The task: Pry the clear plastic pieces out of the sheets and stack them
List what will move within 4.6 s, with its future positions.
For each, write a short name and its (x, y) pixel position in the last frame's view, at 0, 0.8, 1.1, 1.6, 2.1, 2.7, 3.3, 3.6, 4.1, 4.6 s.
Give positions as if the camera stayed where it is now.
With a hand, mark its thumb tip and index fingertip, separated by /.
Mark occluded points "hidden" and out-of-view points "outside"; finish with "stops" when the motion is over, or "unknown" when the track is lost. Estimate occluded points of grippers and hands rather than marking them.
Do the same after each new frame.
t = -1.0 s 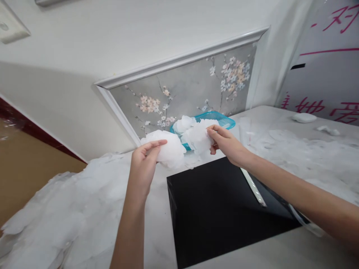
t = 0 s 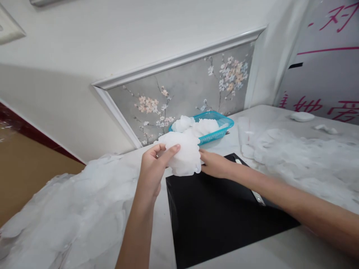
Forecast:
stack of clear plastic pieces: (181, 152) (171, 149) (173, 149) (171, 149) (168, 149) (190, 155) (175, 149) (171, 147) (181, 154) (187, 154)
clear plastic piece: hidden hidden hidden (197, 158) (195, 142) (193, 146) hidden hidden hidden hidden
clear plastic piece: hidden hidden hidden (197, 167) (197, 167) (196, 166) (195, 166) (194, 155) (193, 141) (191, 147)
left hand: (181, 144)/(171, 155) (164, 143)/(151, 140) (163, 143)/(161, 143) (162, 139)/(161, 141) (172, 146)/(164, 141) (195, 152)/(185, 147) (171, 146)/(165, 139) (165, 148)/(165, 144) (173, 151)/(175, 148) (179, 145)/(180, 149)
right hand: (196, 164)/(194, 161) (196, 167)/(195, 163) (193, 169)/(194, 162) (197, 151)/(200, 157) (200, 137)/(216, 146) (195, 137)/(206, 142) (200, 170)/(196, 164) (198, 148)/(199, 151) (196, 138)/(204, 143) (192, 145)/(202, 144)

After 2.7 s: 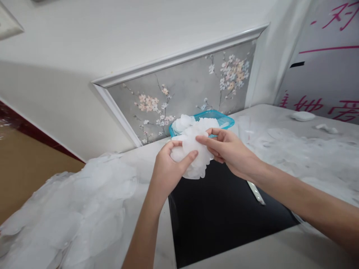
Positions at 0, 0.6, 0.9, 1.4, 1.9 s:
stack of clear plastic pieces: (191, 154) (176, 148) (171, 146) (181, 153) (187, 153)
clear plastic piece: (196, 165) (196, 164) (195, 154) (195, 139) (192, 145)
left hand: (195, 150)/(185, 146) (171, 144)/(166, 138) (166, 146)/(165, 143) (174, 149)/(175, 147) (180, 143)/(181, 148)
right hand: (196, 136)/(207, 140) (201, 169)/(197, 163) (198, 147)/(199, 150) (197, 136)/(205, 142) (193, 144)/(202, 142)

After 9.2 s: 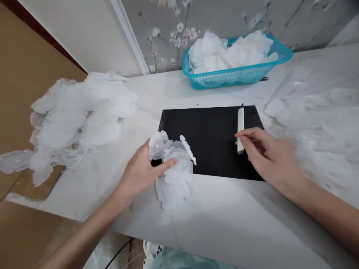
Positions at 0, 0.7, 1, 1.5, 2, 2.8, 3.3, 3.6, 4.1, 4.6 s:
clear plastic piece: hidden hidden hidden (208, 138) (222, 167) stops
clear plastic piece: hidden hidden hidden hidden hidden hidden hidden (179, 148) (208, 145) (201, 143)
clear plastic piece: hidden hidden hidden hidden hidden hidden hidden (184, 142) (184, 142) (177, 138)
clear plastic piece: (159, 145) (150, 145) (147, 145) stops
left hand: (175, 158)/(164, 144) (181, 163)/(179, 149) (183, 156)/(184, 153) (194, 138)/(195, 131) (212, 181)/(221, 180) (186, 147)/(180, 147) (188, 152)/(181, 139) (189, 147)/(179, 146) (211, 144)/(215, 135) (189, 135)/(187, 119)
right hand: (241, 140)/(237, 141) (241, 136)/(237, 139) (241, 135)/(237, 138) (246, 134)/(239, 135) stops

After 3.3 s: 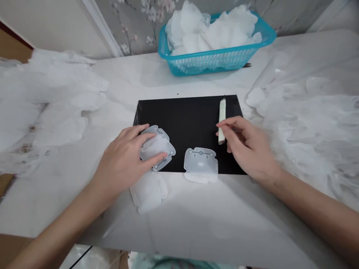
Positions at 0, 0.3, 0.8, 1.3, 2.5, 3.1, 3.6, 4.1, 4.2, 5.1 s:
clear plastic piece: hidden (151, 150) (186, 143) (179, 140) (179, 140) (179, 140) (179, 140) (179, 140) (179, 140) hidden
clear plastic piece: hidden (155, 142) (155, 142) (147, 138) (169, 151) (181, 145) stops
clear plastic piece: hidden hidden hidden (152, 148) (152, 148) (152, 148) (143, 153) (143, 155) (147, 157) (166, 145)
clear plastic piece: (149, 192) (149, 192) (149, 192) (149, 192) (149, 192) (149, 192) (149, 192) (149, 192) (149, 192) (155, 167)
left hand: (164, 152)/(157, 137) (161, 148)/(150, 148) (188, 142)/(194, 131) (161, 134)/(159, 114) (161, 143)/(168, 135) (165, 163)/(180, 155) (148, 162)/(148, 140) (143, 145)/(142, 144) (145, 144)/(148, 141) (149, 159)/(149, 158)

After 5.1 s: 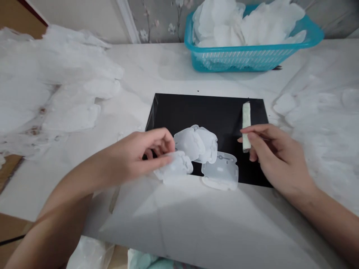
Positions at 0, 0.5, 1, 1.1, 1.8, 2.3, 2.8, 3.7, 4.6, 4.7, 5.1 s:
stack of clear plastic pieces: hidden hidden hidden hidden hidden hidden hidden (182, 161) (198, 145) (198, 146) (218, 183)
clear plastic piece: hidden (132, 138) (160, 150) (165, 148) (163, 144) (161, 145) (167, 157) hidden hidden hidden hidden
left hand: (171, 157)/(168, 156) (138, 144)/(131, 130) (157, 135)/(157, 143) (162, 136)/(165, 138) (165, 149)/(166, 126) (176, 157)/(170, 144) (167, 161)/(172, 145) (185, 157)/(179, 150) (203, 156)/(194, 135) (203, 154)/(194, 138) (225, 191)/(221, 155)

